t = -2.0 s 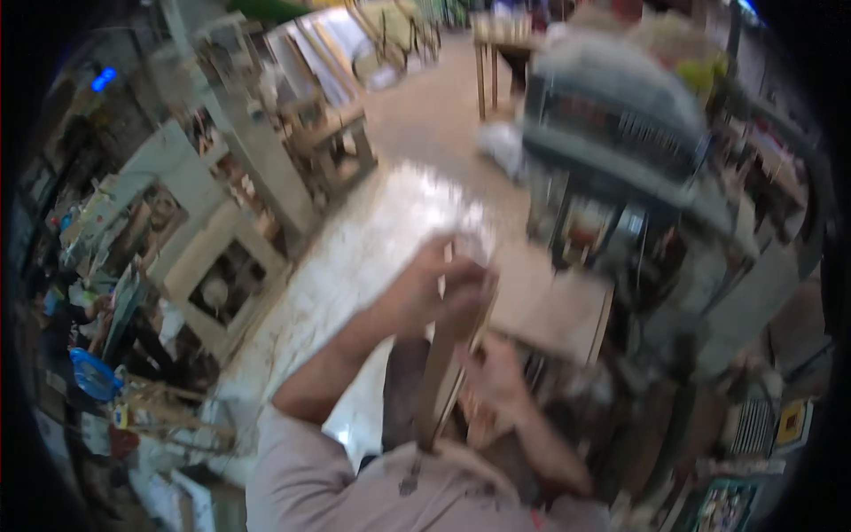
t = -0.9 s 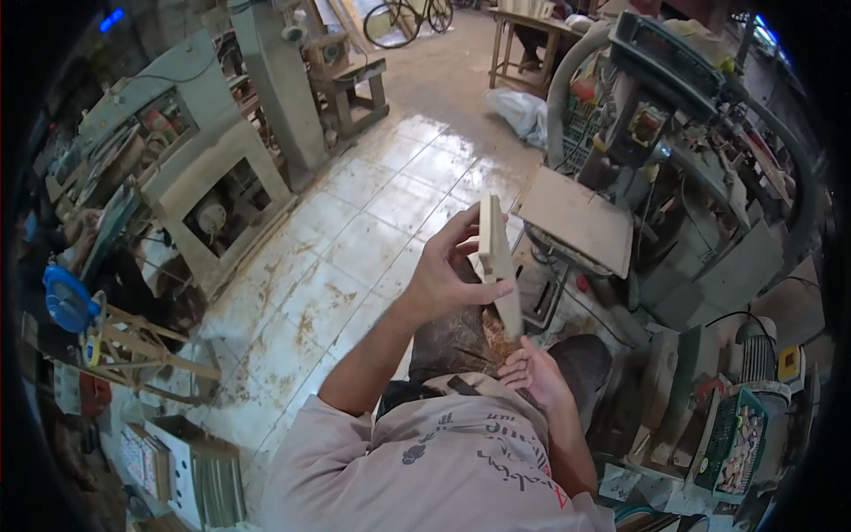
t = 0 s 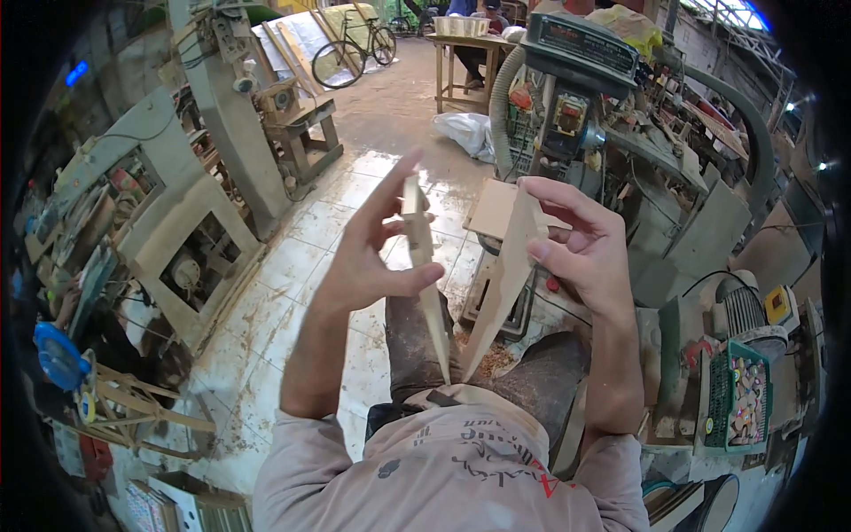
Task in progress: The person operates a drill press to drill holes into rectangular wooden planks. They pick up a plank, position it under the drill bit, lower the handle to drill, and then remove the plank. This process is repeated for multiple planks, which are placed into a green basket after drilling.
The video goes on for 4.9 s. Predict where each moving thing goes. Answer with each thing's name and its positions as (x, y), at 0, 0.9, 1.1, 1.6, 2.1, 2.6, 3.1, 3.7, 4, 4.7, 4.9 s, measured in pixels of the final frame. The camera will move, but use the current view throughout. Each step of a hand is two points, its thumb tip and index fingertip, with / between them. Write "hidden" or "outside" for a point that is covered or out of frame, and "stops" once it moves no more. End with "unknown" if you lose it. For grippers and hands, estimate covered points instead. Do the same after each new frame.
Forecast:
wooden drilling jig with edge strips: (423, 266) (335, 285) (334, 285) (324, 285) (334, 288) (293, 296) (354, 293) (351, 286) (350, 270) (437, 247) (444, 248)
rectangular wooden plank: (508, 273) (656, 384) (632, 408) (581, 408) (583, 392) (582, 404) (582, 404) (582, 404) (582, 404) hidden hidden
rectangular wooden plank: hidden outside outside outside outside outside (665, 517) (693, 520) (714, 449) (514, 242) (490, 232)
left hand: (445, 274)/(418, 153) (252, 210)/(250, 185) (252, 200)/(251, 179) (235, 202)/(233, 182) (252, 201)/(249, 177) (206, 199)/(211, 185) (283, 218)/(303, 194) (319, 241)/(342, 219) (335, 266)/(355, 236) (399, 233)/(463, 219) (425, 246)/(482, 237)
right hand: (522, 242)/(524, 182) (686, 414)/(700, 403) (667, 381)/(670, 368) (574, 409)/(592, 399) (561, 436)/(577, 429) (562, 429)/(580, 419) (658, 496)/(669, 503) (704, 524)/(707, 509) (718, 464)/(714, 442) (522, 335)/(550, 282) (492, 305)/(522, 253)

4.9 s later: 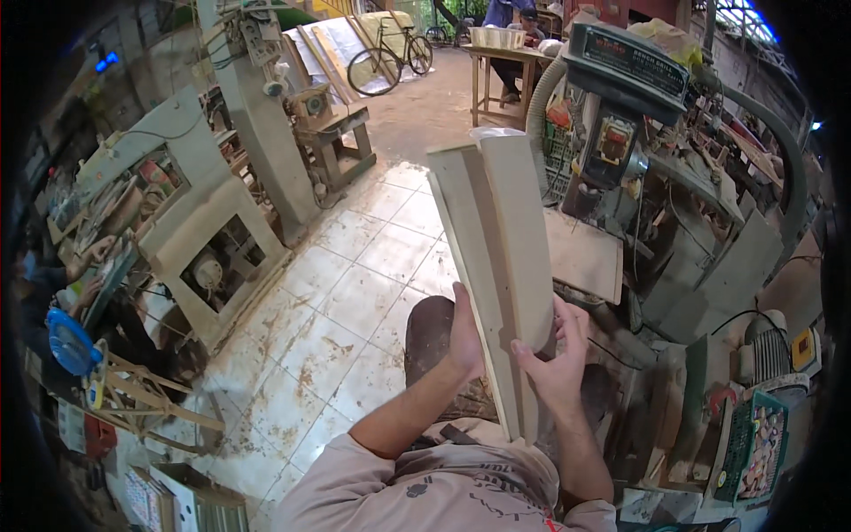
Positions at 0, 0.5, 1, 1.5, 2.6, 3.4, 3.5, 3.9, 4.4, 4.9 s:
wooden drilling jig with edge strips: (472, 286) (482, 288) (479, 288) (477, 292) (481, 294) (484, 297) (485, 296) (474, 312) (448, 326) (453, 326)
rectangular wooden plank: (524, 273) (506, 281) (501, 281) (514, 293) (502, 287) (503, 293) (505, 292) (494, 301) (459, 311) (466, 311)
left hand: (452, 282)/(514, 276) (467, 289)/(529, 278) (463, 289)/(529, 282) (457, 287)/(522, 285) (465, 293)/(519, 280) (471, 296)/(526, 290) (471, 296)/(528, 292) (473, 294)/(521, 293) (398, 256)/(440, 247) (400, 257)/(436, 243)
right hand: (518, 351)/(556, 297) (503, 358)/(529, 310) (495, 362)/(522, 313) (545, 331)/(542, 306) (500, 357)/(523, 312) (501, 359)/(522, 312) (501, 359)/(522, 313) (496, 350)/(513, 306) (548, 396)/(545, 374) (542, 393)/(532, 389)

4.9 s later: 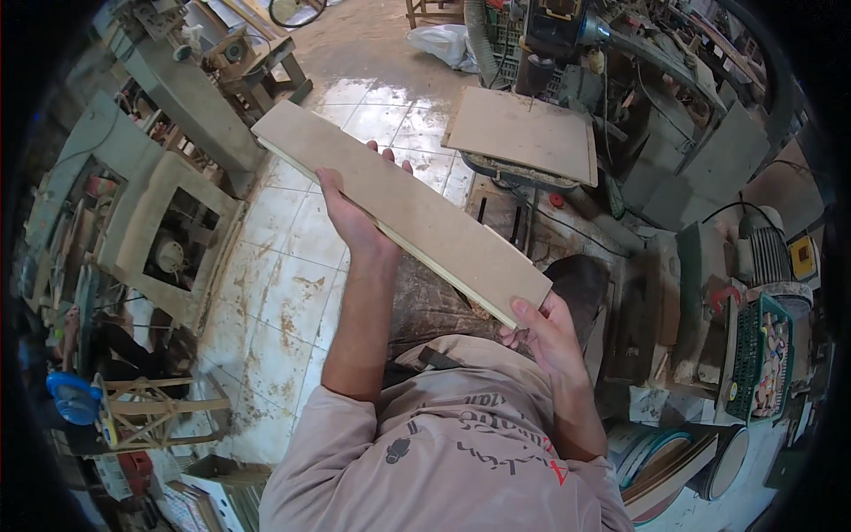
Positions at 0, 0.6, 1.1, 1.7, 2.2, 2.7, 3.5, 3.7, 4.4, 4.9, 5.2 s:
wooden drilling jig with edge strips: (396, 237) (389, 196) (367, 172) (475, 189) (487, 197) (556, 166) (411, 150) (384, 178) (421, 214) (385, 206) (322, 202)
rectangular wooden plank: (406, 215) (381, 215) (357, 185) (444, 188) (455, 196) (520, 192) (407, 150) (377, 191) (416, 228) (382, 217) (326, 192)
left hand: (319, 173)/(360, 147) (312, 166)/(346, 150) (325, 177)/(363, 158) (437, 233)/(465, 198) (442, 258)/(477, 220) (488, 274)/(502, 246) (426, 200)/(417, 176) (304, 153)/(326, 136) (352, 186)/(375, 175) (334, 184)/(349, 175) (326, 193)/(316, 173)
right hand: (519, 300)/(507, 294) (506, 318)/(504, 303) (498, 322)/(495, 304) (486, 244)/(504, 194) (474, 225)/(508, 231) (556, 203)/(579, 142) (555, 167)/(562, 98) (540, 260)/(546, 196) (490, 300)/(484, 259) (470, 293)/(457, 264) (462, 252)/(465, 221)

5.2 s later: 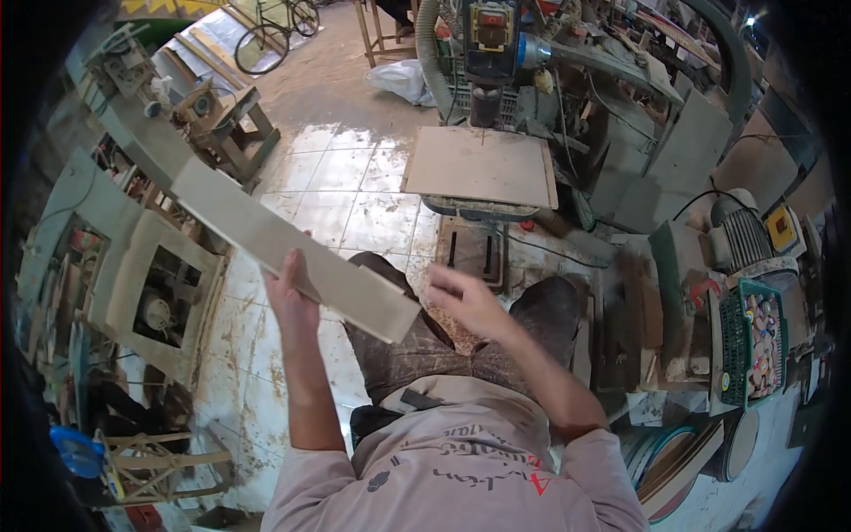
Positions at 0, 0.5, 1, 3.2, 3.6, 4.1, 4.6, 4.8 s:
wooden drilling jig with edge strips: (293, 259) (333, 188) (392, 199) (401, 175) stops
rectangular wooden plank: (295, 250) (341, 188) hidden hidden hidden hidden hidden hidden
drill press feed handle with black grip: hidden hidden (628, 57) hidden (638, 76) (610, 139) (635, 72) (613, 8)
left hand: (294, 251)/(284, 232) (323, 245)/(325, 216) (357, 229)/(391, 195) (367, 192)/(405, 170) stops
right hand: (431, 295)/(431, 264) (476, 183)/(496, 164) (625, 45)/(620, 51) unknown

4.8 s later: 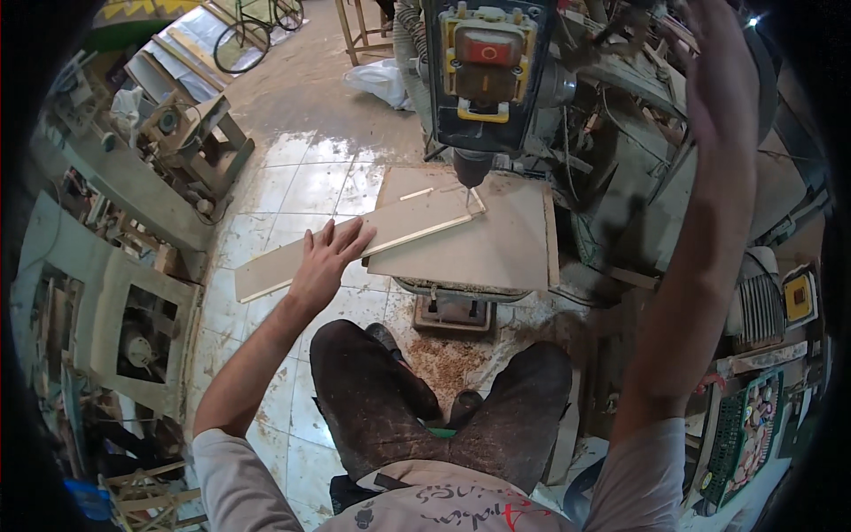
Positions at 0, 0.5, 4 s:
wooden drilling jig with edge strips: (364, 235) (378, 266) (461, 226)
drill press feed handle with black grip: (685, 33) hidden (731, 65)
left hand: (329, 262)/(370, 232) (360, 310)/(388, 261) (452, 242)/(441, 209)
right hand: (714, 9)/outside (340, 418)/(343, 379) (757, 52)/(727, 25)

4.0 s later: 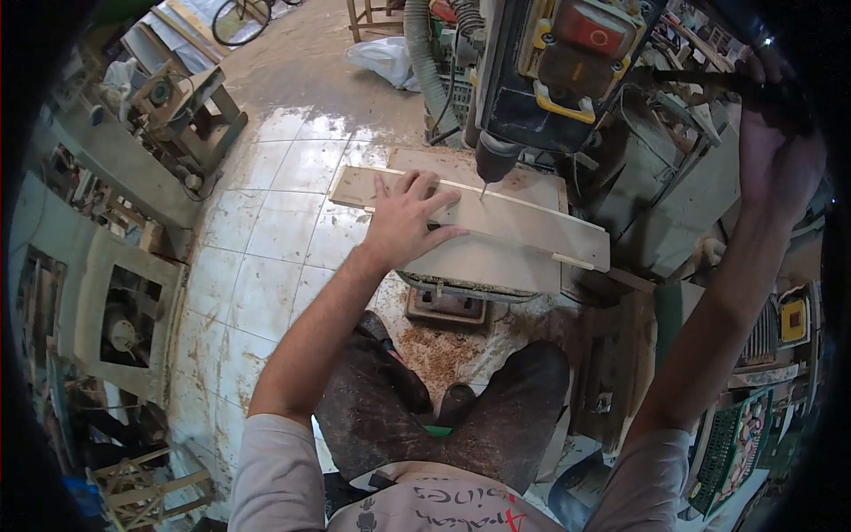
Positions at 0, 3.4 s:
wooden drilling jig with edge strips: (472, 217) (496, 200)
drill press feed handle with black grip: (778, 98) (762, 202)
left hand: (461, 234)/(451, 197) (477, 213)/(471, 179)

